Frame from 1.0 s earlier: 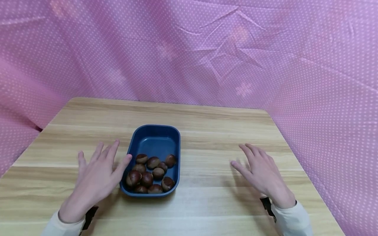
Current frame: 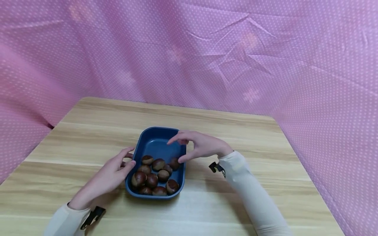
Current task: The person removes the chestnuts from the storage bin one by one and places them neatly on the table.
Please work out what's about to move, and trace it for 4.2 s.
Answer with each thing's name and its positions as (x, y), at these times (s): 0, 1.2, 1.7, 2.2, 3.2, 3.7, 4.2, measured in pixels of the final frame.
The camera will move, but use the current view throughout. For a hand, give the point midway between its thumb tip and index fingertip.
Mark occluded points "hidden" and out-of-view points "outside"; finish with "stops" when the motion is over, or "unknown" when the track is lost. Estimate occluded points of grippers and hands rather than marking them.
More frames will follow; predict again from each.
brown chestnut: (139, 179) (139, 179) (139, 179) (139, 179) (141, 186) (149, 174) (175, 142)
right hand: (171, 153) (146, 181) (140, 180) (136, 182) (138, 186) (145, 174) (172, 144)

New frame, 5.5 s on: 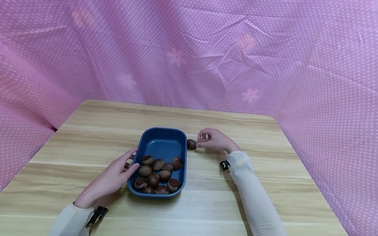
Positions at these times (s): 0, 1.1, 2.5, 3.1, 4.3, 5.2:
brown chestnut: (165, 175) (165, 175) (165, 175) (166, 177) (188, 148) (205, 138)
right hand: (195, 143) (178, 145) (162, 178) (163, 179) (184, 150) (202, 141)

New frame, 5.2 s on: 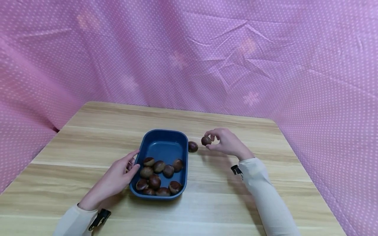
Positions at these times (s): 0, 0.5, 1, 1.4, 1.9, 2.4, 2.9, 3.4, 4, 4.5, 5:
brown chestnut: (206, 140) (205, 145) (205, 148) stops
right hand: (203, 143) (202, 146) (202, 150) (202, 151) (200, 147) (187, 150) (166, 165) (159, 180) (153, 180) (150, 180) (149, 181)

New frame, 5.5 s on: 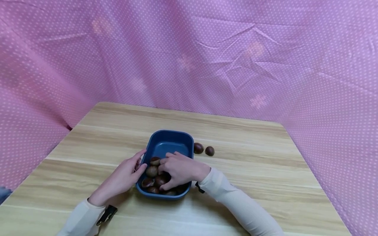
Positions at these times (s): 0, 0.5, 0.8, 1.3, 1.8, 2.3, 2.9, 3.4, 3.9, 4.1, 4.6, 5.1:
brown chestnut: (161, 180) (166, 167) (183, 153) (214, 146) (221, 147) (223, 154) (221, 152) stops
right hand: (158, 181) (165, 169) (180, 156) (210, 148) (218, 148) (220, 153) (218, 152) (218, 151) (218, 146) (212, 145) (187, 150) (174, 157)

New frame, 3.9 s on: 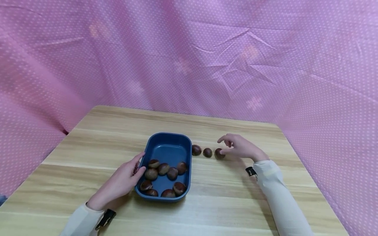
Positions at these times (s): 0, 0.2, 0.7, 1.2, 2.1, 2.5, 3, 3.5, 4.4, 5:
brown chestnut: (172, 174) (172, 174) (172, 174) (172, 174) (172, 174) (171, 174) (170, 177) (169, 177) (186, 155) (213, 143)
right hand: (216, 148) (210, 146) (186, 152) (174, 159) (169, 172) (169, 174) (168, 178) (166, 178) (183, 158) (209, 145)

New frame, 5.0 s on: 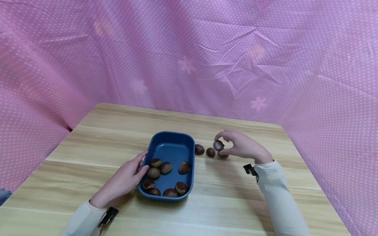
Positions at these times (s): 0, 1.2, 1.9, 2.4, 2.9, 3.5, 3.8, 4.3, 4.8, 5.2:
brown chestnut: (219, 146) (235, 156) stops
right hand: (214, 147) (232, 157) (235, 157) (231, 153) (209, 148) (184, 157) (182, 163) (180, 172) (180, 173) (176, 173)

